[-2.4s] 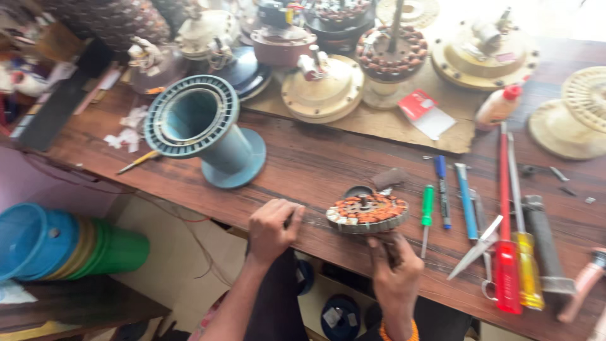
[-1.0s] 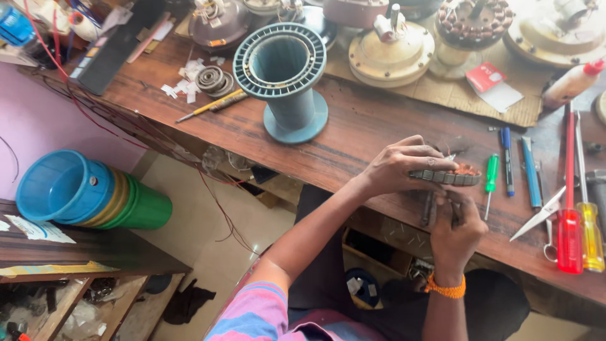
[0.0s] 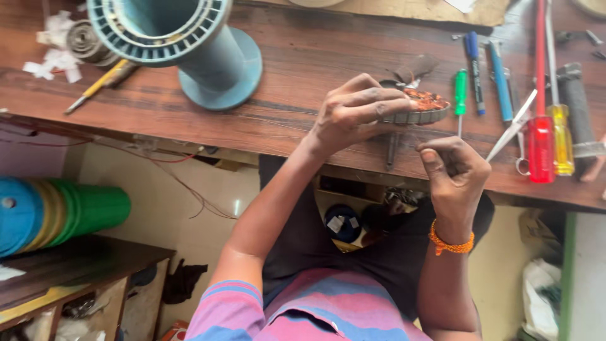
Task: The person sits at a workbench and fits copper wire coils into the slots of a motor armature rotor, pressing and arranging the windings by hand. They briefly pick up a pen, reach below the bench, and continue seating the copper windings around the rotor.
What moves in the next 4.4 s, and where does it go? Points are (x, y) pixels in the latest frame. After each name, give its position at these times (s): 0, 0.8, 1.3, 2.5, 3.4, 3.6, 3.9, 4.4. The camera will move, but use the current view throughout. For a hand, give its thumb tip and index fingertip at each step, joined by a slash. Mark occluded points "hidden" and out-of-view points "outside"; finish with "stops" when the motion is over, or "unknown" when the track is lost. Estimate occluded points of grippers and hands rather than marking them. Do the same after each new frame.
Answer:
motor rotor with copper windings: (411, 107) (401, 97) (417, 94) (416, 105) (403, 113) (413, 108) (418, 108) (430, 113)
left hand: (400, 126)/(410, 100) (402, 116)/(400, 89) (419, 79)/(425, 58) (409, 127)/(417, 99) (408, 94)/(416, 89) (396, 103)/(402, 96) (413, 121)/(408, 104) (423, 138)/(427, 108)
right hand: (425, 148)/(425, 149) (426, 84)/(431, 79) (428, 52)/(443, 51) (450, 127)/(455, 125) (417, 92)/(430, 93) (401, 133)/(414, 134) (406, 144)/(410, 151) (460, 139)/(465, 138)

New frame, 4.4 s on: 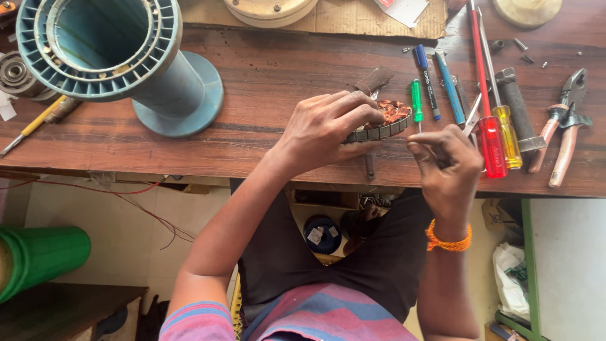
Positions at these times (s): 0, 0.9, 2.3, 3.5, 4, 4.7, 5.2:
motor rotor with copper windings: (381, 121) (383, 121) (387, 130) (382, 130) (392, 135) stops
left hand: (378, 143)/(377, 117) (386, 108)/(385, 85) (385, 149)/(380, 127) (370, 130)/(374, 120) (389, 160)/(398, 120) (393, 153)/(396, 129) (394, 122)/(394, 103)
right hand: (410, 141)/(414, 140) (385, 89)/(397, 85) (417, 150)/(422, 145) (376, 153)/(390, 153) (392, 151)/(394, 154) (414, 133)/(416, 127) (392, 101)/(408, 96)

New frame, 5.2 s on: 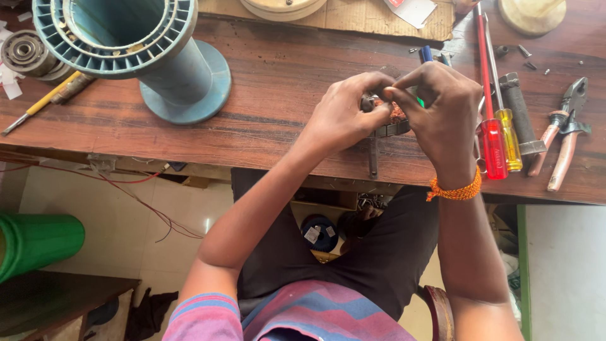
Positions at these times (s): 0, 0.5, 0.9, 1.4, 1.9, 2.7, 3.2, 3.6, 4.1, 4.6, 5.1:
left hand: (388, 108)/(389, 91) (369, 119)/(375, 112) (388, 149)/(388, 109) (382, 142)/(379, 120) (390, 142)/(380, 121) (364, 117)/(372, 109) (380, 144)/(390, 109) (384, 142)/(390, 115) (391, 117)/(386, 99) (365, 117)/(375, 108) (382, 140)/(391, 110)
right hand: (387, 88)/(402, 83) (376, 144)/(386, 145) (389, 144)/(391, 152) (417, 135)/(423, 130) (394, 102)/(396, 97) (370, 143)/(380, 145) (394, 144)/(397, 150) (407, 129)/(413, 124) (390, 89)/(405, 87) (375, 149)/(382, 150) (399, 143)/(405, 149)

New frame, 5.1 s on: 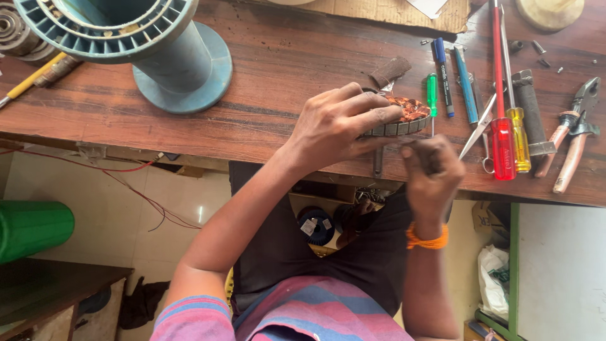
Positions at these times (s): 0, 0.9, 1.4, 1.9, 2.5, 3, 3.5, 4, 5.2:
motor rotor with copper windings: (393, 117) (399, 116) (395, 118) (400, 123) (408, 122) (420, 121) (428, 110) (425, 113) (440, 113)
left hand: (388, 139)/(401, 107) (408, 115)/(398, 90) (382, 115)/(392, 106) (401, 144)/(411, 105) (405, 142)/(407, 113) (427, 137)/(427, 110) (442, 104)/(439, 86) (400, 111)/(421, 103) (431, 131)/(441, 106)
right hand: (405, 142)/(411, 148) (404, 87)/(415, 84) (385, 141)/(398, 142) (397, 139)/(403, 147) (422, 128)/(430, 124) (435, 103)/(444, 103) (442, 85)/(459, 87) (407, 146)/(413, 144) (465, 134)/(471, 138)

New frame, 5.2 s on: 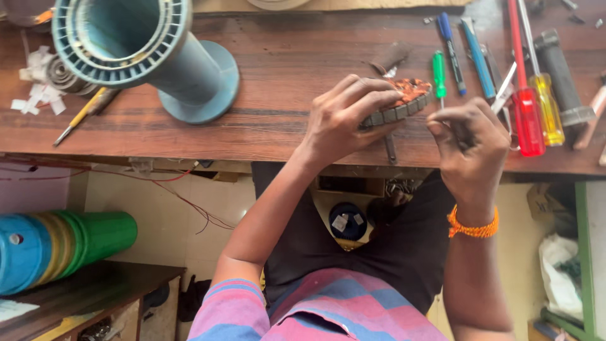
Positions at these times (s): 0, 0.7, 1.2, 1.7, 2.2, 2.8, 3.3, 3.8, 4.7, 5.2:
motor rotor with copper windings: (396, 102) (389, 98) (393, 88) (387, 90) (400, 92) (409, 89) (410, 85) (432, 73) stops
dark marker pen with blue end: (453, 57) (453, 57) (453, 57) (453, 57) (453, 57) (453, 57) (453, 57) outside (443, 132) (557, 216)
blue pen cap: (445, 27) (445, 27) (445, 27) (445, 27) (445, 27) (445, 27) (445, 27) (445, 27) (445, 27) (503, 178)
left hand: (396, 120)/(396, 95) (395, 117)/(399, 85) (400, 88)/(392, 73) (371, 92)/(382, 84) (381, 93)/(393, 86) (397, 115)/(414, 77) (400, 111)/(415, 74) (401, 95)/(397, 61) (497, 224)/(491, 213) (459, 226)/(466, 191)
right hand: (431, 119)/(437, 123) (410, 83)/(412, 73) (399, 62)/(408, 52) (392, 105)/(405, 97) (396, 124)/(403, 125) (408, 120)/(408, 123) (509, 57)/(515, 58) (540, 11)/outside (525, 115)/(515, 109) (509, 188)/(513, 174)

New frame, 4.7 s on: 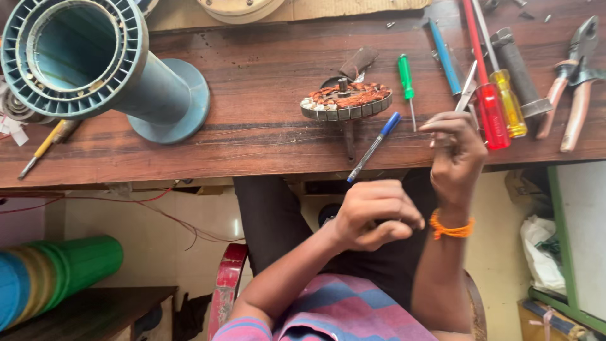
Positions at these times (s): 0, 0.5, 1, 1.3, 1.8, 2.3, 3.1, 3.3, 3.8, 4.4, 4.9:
dark marker pen with blue end: (373, 148) (466, 217) (465, 196) (465, 181) (464, 149) (427, 118) (420, 114) (422, 117) (413, 190) (373, 234) (385, 226)
blue pen cap: (390, 124) (445, 172) (464, 305) (334, 234) hidden hidden hidden hidden (330, 223) hidden hidden
left hand: (408, 231)/(409, 220) (382, 235)/(385, 203) (424, 284)/(422, 280) (341, 245)/(342, 226) (348, 251)/(364, 233) (345, 246)/(357, 231) (338, 238)/(348, 223) (338, 239)/(348, 224) (330, 229)/(337, 220) (332, 237)/(341, 233) (339, 235)/(346, 232)
right hand: (437, 129)/(427, 125) (430, 194)/(432, 182) (482, 309)/(475, 280) (520, 280)/(519, 251) (411, 143)/(425, 119) (376, 116)/(382, 106) (373, 116)/(379, 101) (376, 115)/(381, 102) (369, 189)/(384, 170) (354, 236)/(351, 228) (368, 230)/(365, 227)

